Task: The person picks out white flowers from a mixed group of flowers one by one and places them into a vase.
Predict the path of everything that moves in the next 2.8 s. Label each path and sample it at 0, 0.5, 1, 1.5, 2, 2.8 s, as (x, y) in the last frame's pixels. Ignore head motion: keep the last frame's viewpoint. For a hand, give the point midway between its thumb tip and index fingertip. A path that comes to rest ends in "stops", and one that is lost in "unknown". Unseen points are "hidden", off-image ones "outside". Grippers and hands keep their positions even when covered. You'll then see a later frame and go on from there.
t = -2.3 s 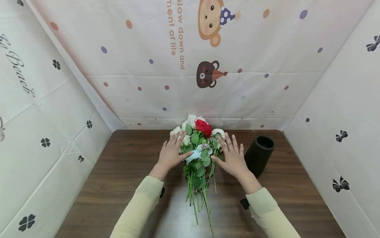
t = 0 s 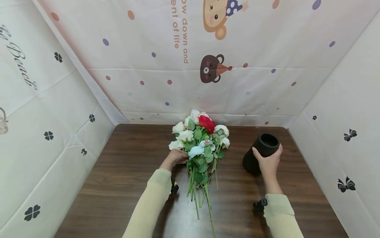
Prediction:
large white rose: (186, 136) (184, 134) (182, 127) (180, 120) (178, 113) (173, 99)
left hand: (189, 156) (187, 154) (186, 149) (184, 141) (183, 135) (179, 123)

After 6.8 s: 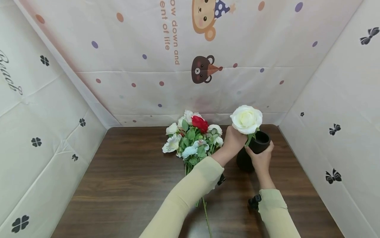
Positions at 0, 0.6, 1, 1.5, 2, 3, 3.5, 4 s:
large white rose: (246, 119) (253, 112) (273, 108) (285, 115) stops
left hand: (250, 130) (257, 126) (264, 125) (254, 130) (218, 128) (181, 157) (182, 156) (181, 153)

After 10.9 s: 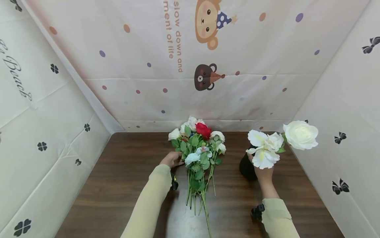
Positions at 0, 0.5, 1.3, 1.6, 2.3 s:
small white flower with leafy stem: (174, 135) (173, 133) (173, 129) (173, 127) (173, 106)
left hand: (181, 155) (182, 154) (183, 156) (183, 154) (179, 138)

